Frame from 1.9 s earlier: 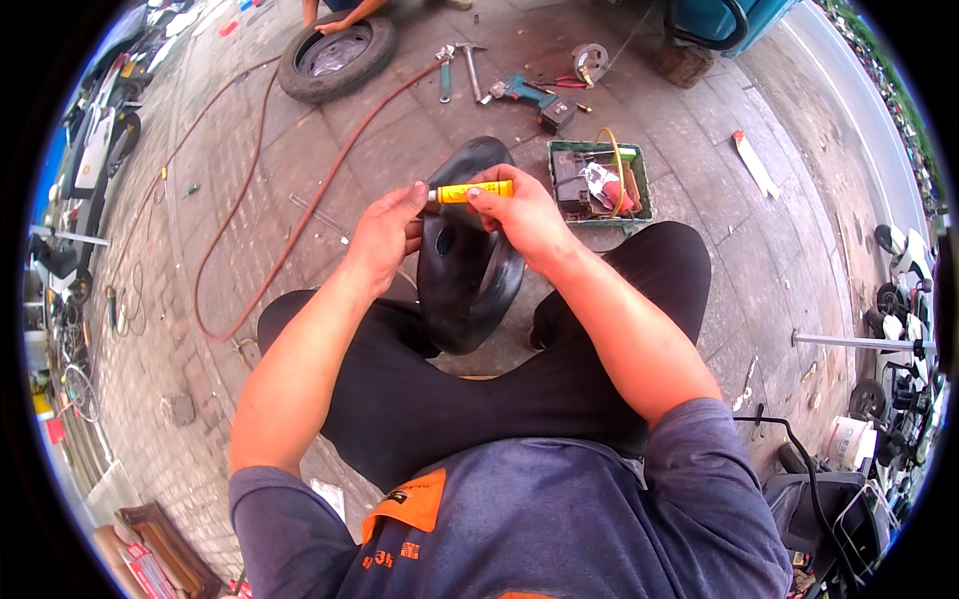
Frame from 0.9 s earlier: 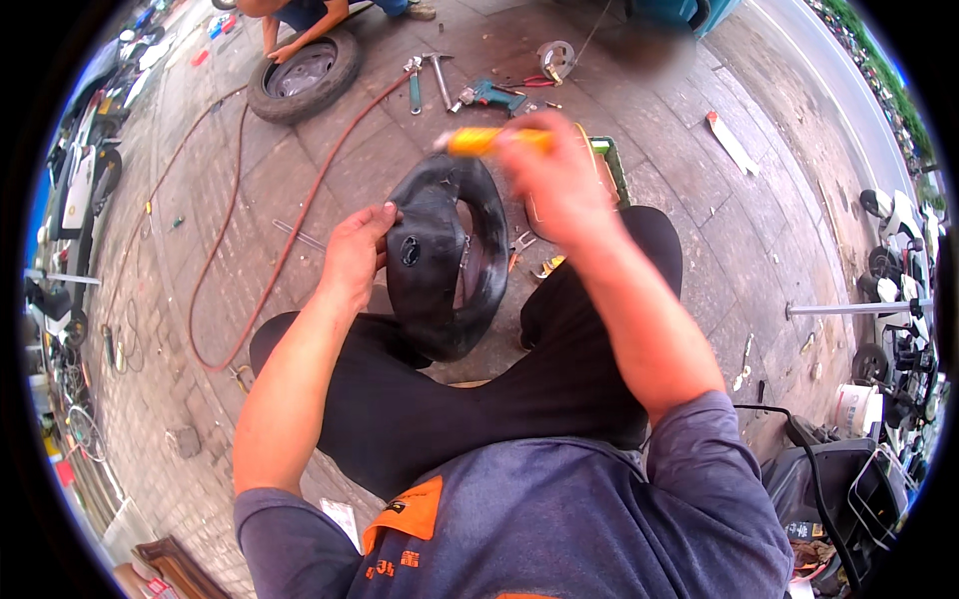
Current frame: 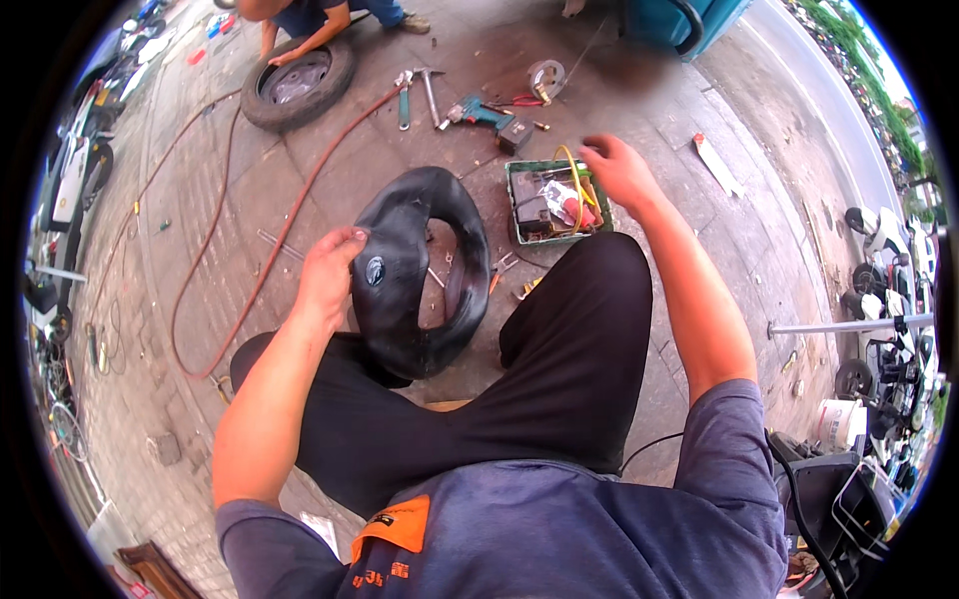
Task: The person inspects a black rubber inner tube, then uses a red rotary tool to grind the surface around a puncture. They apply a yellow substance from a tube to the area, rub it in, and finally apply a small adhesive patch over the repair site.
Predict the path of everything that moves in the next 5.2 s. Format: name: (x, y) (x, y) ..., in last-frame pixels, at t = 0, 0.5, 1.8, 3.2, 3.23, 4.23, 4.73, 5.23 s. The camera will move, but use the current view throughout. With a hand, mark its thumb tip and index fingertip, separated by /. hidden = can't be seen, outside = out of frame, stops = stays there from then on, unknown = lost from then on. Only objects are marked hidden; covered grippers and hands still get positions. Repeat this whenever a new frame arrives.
left hand: (359, 234)/(368, 231) (341, 236)/(354, 221) (341, 246)/(359, 226) (329, 251)/(349, 230) (329, 250)/(349, 230) (325, 248)/(345, 227) (332, 248)/(352, 228) (357, 243)/(374, 223)
right hand: (581, 150)/(588, 142) (419, 232)/(414, 252) (407, 265)/(402, 243) (387, 323)/(362, 286) (387, 319)/(362, 282) (384, 317)/(356, 282) (392, 315)/(361, 281) (415, 296)/(377, 266)

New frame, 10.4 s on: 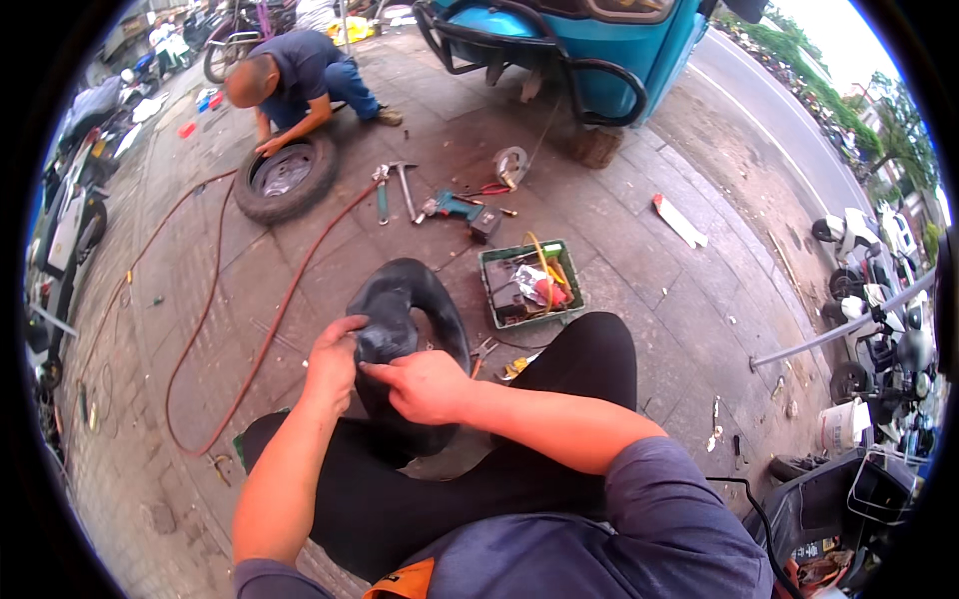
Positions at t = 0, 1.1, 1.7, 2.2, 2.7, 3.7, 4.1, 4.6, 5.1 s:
right hand: (403, 385)/(375, 357) (414, 372)/(384, 349) (411, 377)/(381, 351) (413, 383)/(380, 355) (412, 383)/(378, 361) (407, 372)/(377, 347) (415, 369)/(381, 341) (416, 375)/(385, 345) (409, 358)/(387, 341)

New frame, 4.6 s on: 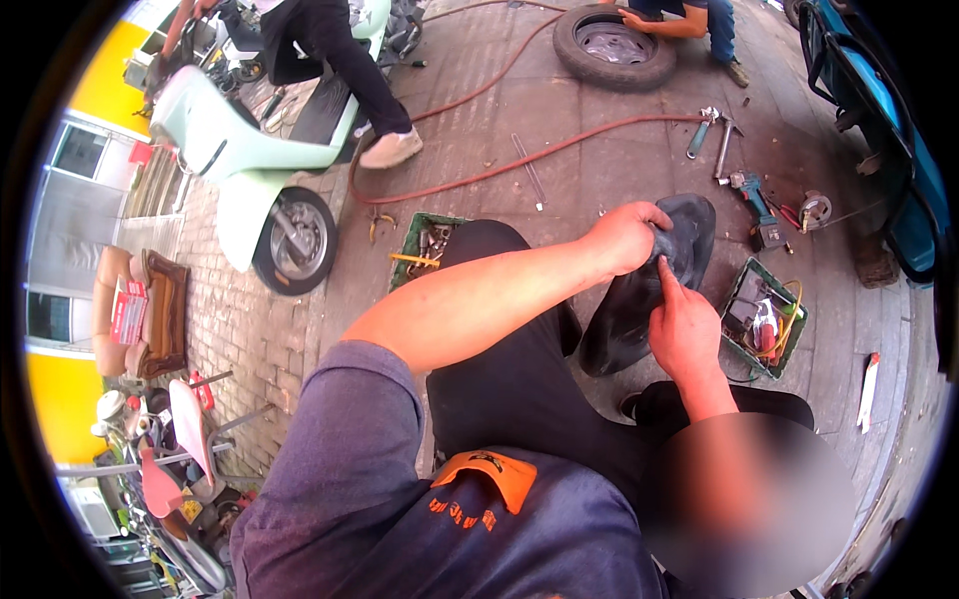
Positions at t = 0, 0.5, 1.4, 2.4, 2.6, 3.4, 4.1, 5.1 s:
black rubber inner tube: (649, 285) (650, 284) (655, 278) (680, 263) (678, 258) (646, 278) (673, 277) (639, 294)
foil sheet of tire patches: (766, 316) (766, 316) (766, 316) (764, 311) (768, 317) (778, 327) (837, 281) (685, 292)
left hand: (650, 231)/(666, 230) (649, 228)/(667, 225) (643, 221)/(662, 219) (628, 248)/(653, 250) (647, 253)/(668, 254) (667, 268)/(677, 266) (697, 258)/(692, 260) (669, 270)/(671, 272)
right hand: (660, 312)/(658, 264) (673, 296)/(668, 264) (655, 301)/(652, 273) (769, 331)/(770, 336) (756, 334)/(764, 330) (785, 332)/(789, 327) (851, 290)/(858, 287) (713, 266)/(708, 260)

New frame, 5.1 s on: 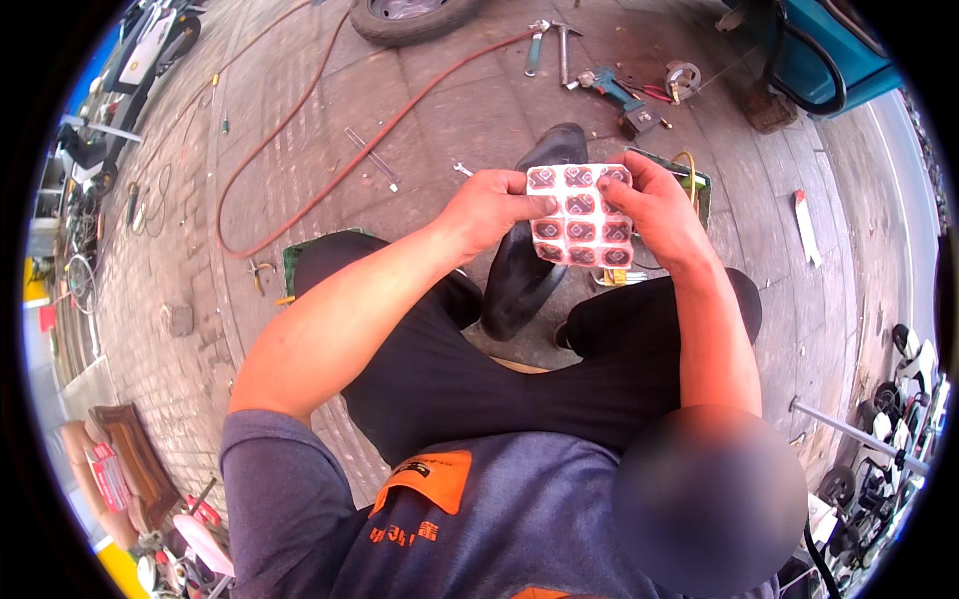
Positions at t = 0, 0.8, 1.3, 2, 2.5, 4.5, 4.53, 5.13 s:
black rubber inner tube: (530, 240) (573, 223) (586, 228) (560, 213) (559, 216) (594, 199) stops
foil sheet of tire patches: (580, 216) (540, 181) (546, 189) (520, 168) (519, 165) (609, 147) (609, 146) (599, 137)
left hand: (553, 202)/(556, 201) (578, 111)/(590, 132) (592, 147)/(600, 165) (565, 122)/(577, 133) (548, 111)/(563, 123) (601, 125)/(611, 135) stops
right hand: (601, 181)/(593, 175) (583, 148)/(575, 134) (588, 161)/(587, 153) (571, 147)/(568, 138) (581, 153)/(581, 143) (643, 161)/(634, 148) (644, 162)/(635, 149) (643, 150)/(637, 147)

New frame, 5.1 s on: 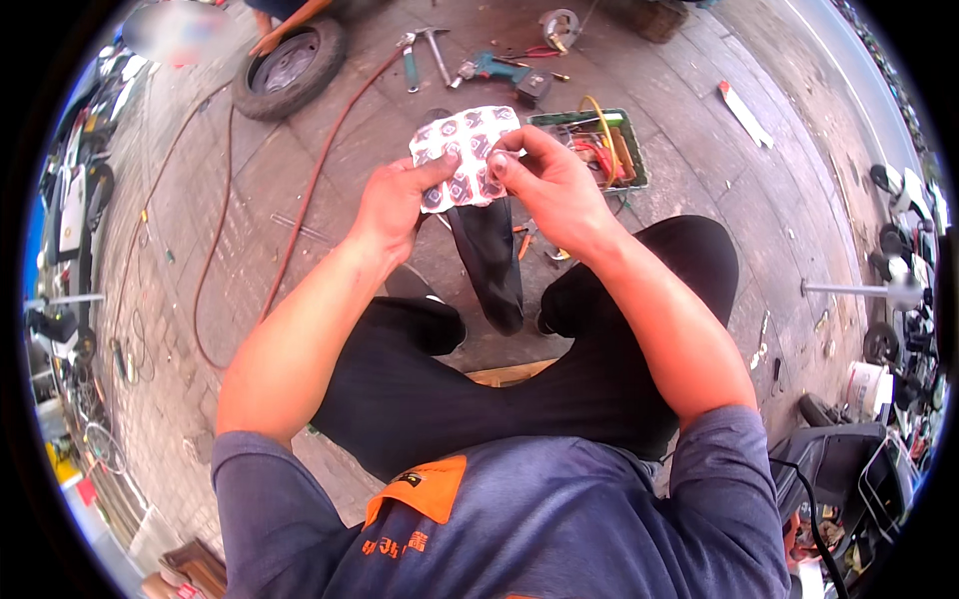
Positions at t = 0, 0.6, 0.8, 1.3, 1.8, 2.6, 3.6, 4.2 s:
black rubber inner tube: (479, 232) (481, 219) (470, 219) (481, 222) (469, 230) (454, 221) (456, 247) (458, 247)
foil sheet of tire patches: (465, 157) (690, 104) (660, 126) (608, 145) stops
small adhesive patch: (499, 165) hidden hidden hidden (486, 186) (456, 210) (459, 193) (468, 189)
left hand: (450, 154)/(464, 157) (424, 128)/(461, 167) (409, 135)/(444, 169) (412, 148)/(429, 168) (400, 158)/(413, 161) (382, 160)/(404, 163) (451, 195)/(457, 196) (459, 200)/(462, 196)
right hand: (495, 156)/(492, 154) (707, 99)/(710, 98) (681, 120)/(684, 118) (634, 118)/(639, 119) (486, 171)/(483, 179) (448, 198)/(445, 207) (459, 192)/(475, 195) (474, 179)/(485, 196)

